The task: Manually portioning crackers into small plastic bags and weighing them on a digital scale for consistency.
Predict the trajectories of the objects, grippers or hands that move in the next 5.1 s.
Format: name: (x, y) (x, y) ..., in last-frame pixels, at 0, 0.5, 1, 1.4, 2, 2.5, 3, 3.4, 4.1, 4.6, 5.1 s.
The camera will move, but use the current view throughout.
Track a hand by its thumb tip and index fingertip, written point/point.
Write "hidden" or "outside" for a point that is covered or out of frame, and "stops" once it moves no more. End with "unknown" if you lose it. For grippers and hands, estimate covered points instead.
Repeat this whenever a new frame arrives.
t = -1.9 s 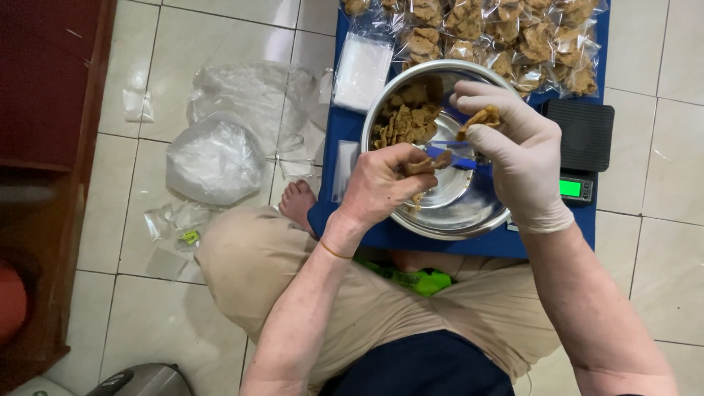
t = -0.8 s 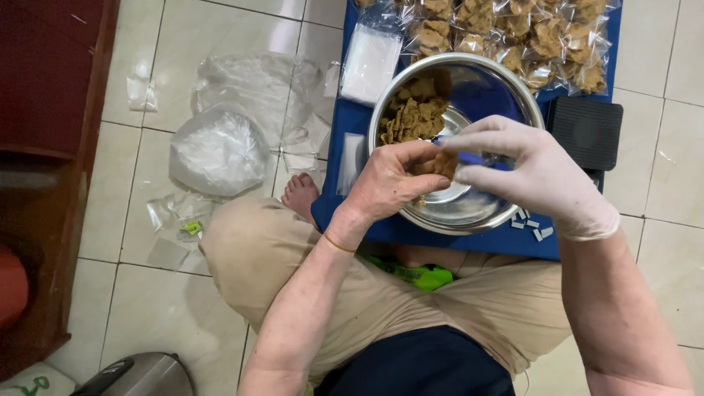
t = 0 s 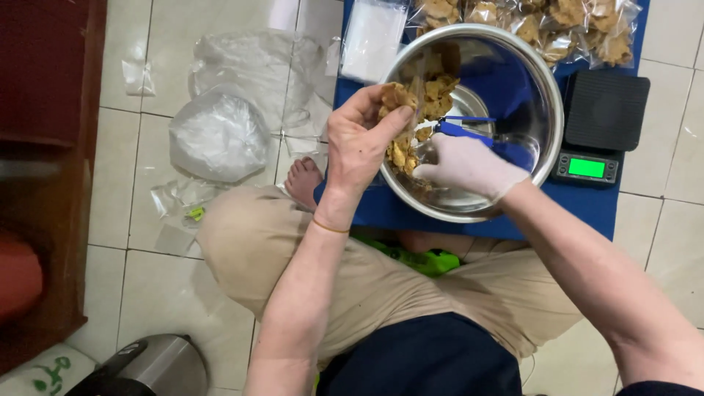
clear plastic bag of crackers: (400, 99) (397, 97) (421, 104) (417, 117) (422, 128) (424, 140) (431, 144) (452, 115) (385, 94) (396, 99) (399, 95)
pinch of brown crackers: hidden (406, 175) (416, 162) (432, 150) (475, 117) (437, 139) (437, 143) hidden hidden hidden hidden
left hand: (414, 111)/(403, 93) (408, 106)/(397, 89) (430, 128)/(420, 95) (434, 140)/(427, 106) (431, 146)/(433, 116) (438, 161)/(442, 137) (444, 167)/(445, 138) (465, 146)/(412, 75) (393, 111)/(386, 72) (404, 114)/(394, 78) (407, 113)/(398, 75)
right hand: (418, 174)/(434, 157) (417, 188)/(405, 170) (414, 173)/(413, 158) (428, 163)/(425, 151) (502, 122)/(490, 108) (456, 136)/(450, 138) (455, 152)/(447, 141) (476, 114)/(470, 101) (443, 177)/(420, 148) (398, 175)/(395, 166) (417, 197)/(410, 185)

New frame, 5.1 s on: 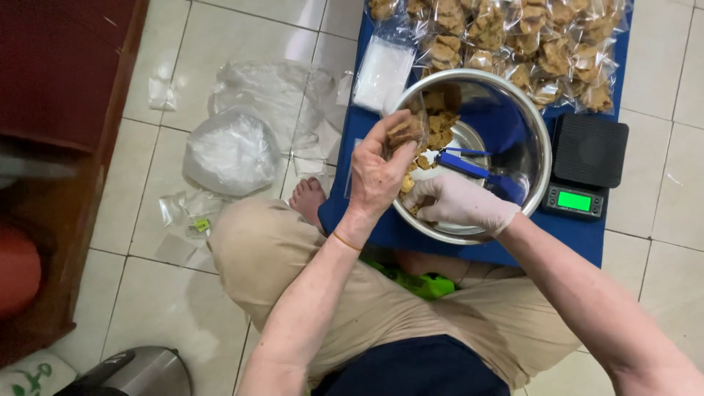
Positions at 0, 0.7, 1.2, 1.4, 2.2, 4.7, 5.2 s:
clear plastic bag of crackers: (407, 129) (449, 160) (448, 166) (450, 166) (481, 178) (575, 126) (588, 133)
pinch of brown crackers: (418, 202) (494, 121) (471, 150) hidden hidden hidden hidden
left hand: (413, 144)/(407, 112) (452, 183)/(455, 150) (453, 190)/(459, 155) (453, 194)/(466, 163) (468, 211)/(469, 172) unknown
right hand: (419, 222)/(412, 212) (499, 142)/(484, 95) (483, 168)/(455, 115) (486, 169)/(448, 128) (497, 179)/(494, 171) (649, 149)/(634, 144) (631, 147)/(624, 150)

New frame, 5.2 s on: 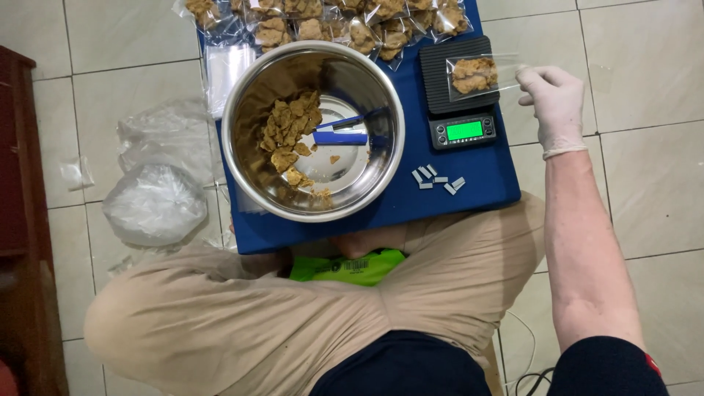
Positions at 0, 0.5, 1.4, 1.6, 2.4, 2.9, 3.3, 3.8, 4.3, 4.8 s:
clear plastic bag of crackers: (476, 75) (497, 81) (303, 192) (292, 193) (309, 205) (310, 211) (307, 205) (319, 221) (316, 209) (319, 209)
right hand: (523, 72)/(521, 77) (529, 76)/(527, 71) (326, 199)/(310, 159) (300, 183)/(294, 174) (315, 167)/(313, 163) (318, 175)/(301, 155) (336, 178)/(322, 153) (356, 189)/(326, 183) (333, 187)/(327, 176) (338, 172)/(323, 159)

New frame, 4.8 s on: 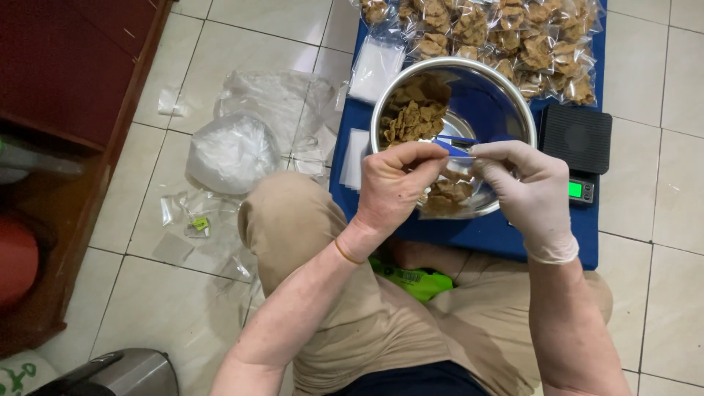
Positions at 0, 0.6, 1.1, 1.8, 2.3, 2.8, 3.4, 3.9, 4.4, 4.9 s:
clear plastic bag of crackers: (449, 192) (459, 196) (461, 197) (463, 193) (422, 157) (420, 163) (419, 180) (424, 181) (427, 178) (431, 176)
blue stapler: (455, 148) (455, 148) (455, 148) (455, 148) (455, 148) (447, 147) (467, 113) (466, 113) (475, 111) (473, 115)
left hand: (441, 163)/(446, 152) (436, 172)/(448, 168) (428, 176)/(444, 178) (448, 174)/(460, 161) (416, 130)/(420, 130) (416, 135)/(415, 136) (422, 151)/(427, 154) (425, 153)/(429, 155) (424, 150)/(415, 150) (421, 151)/(425, 152)
right hand: (481, 166)/(476, 152) (491, 175)/(490, 168) (494, 175)/(499, 158) (484, 173)/(489, 163) (463, 147)/(455, 123) (463, 161)/(465, 151) (466, 142)/(455, 96) (459, 142)/(457, 99) (463, 141)/(465, 106) (467, 141)/(463, 104)

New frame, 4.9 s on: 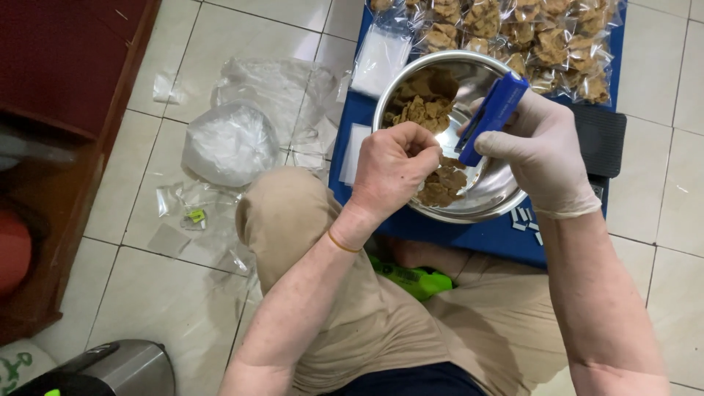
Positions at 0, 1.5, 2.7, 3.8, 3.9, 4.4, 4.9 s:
clear plastic bag of crackers: (442, 179) (419, 123) (567, 68) hidden hidden hidden hidden
blue stapler: (492, 119) (460, 137) (468, 161) stops
empty clear plastic bag: hidden hidden hidden hidden hidden (358, 150) (345, 139)
left hand: (434, 154)/(437, 155) (392, 104)/(390, 106) (386, 128)/(383, 106) (356, 138)/(356, 128) (355, 156)/(352, 144) (362, 164)/(335, 159) (336, 142)/(337, 142)
right hand: (482, 145)/(479, 106) (459, 165)/(477, 145) (594, 72)/(599, 50) (435, 215)/(431, 199) (438, 208)/(432, 197) (442, 203)/(440, 193) (432, 215)/(442, 183)

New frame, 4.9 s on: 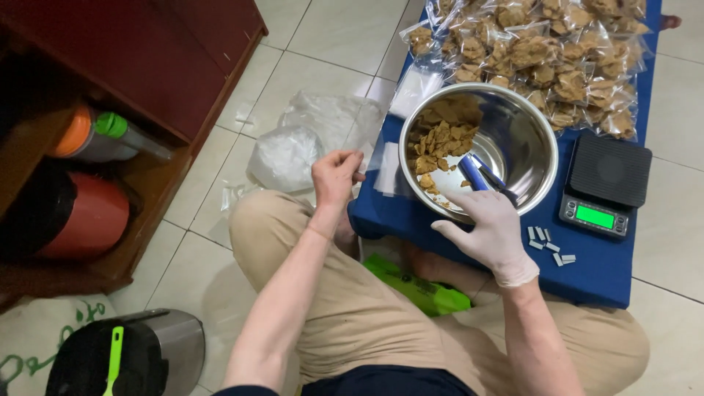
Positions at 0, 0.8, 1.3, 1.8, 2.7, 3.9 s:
empty clear plastic bag: (365, 154) (421, 240) (409, 217) (407, 224) (391, 172) (400, 173)
left hand: (357, 156)/(359, 156) (399, 227)/(399, 234) (409, 224)/(403, 232) (405, 224)/(388, 227) (400, 138)/(384, 159) (411, 145)/(396, 164)
right hand: (431, 222)/(441, 194) (458, 234)/(439, 229) (404, 230)/(408, 221) (426, 229)/(413, 214) (452, 180)/(448, 161) (458, 232)/(449, 226)

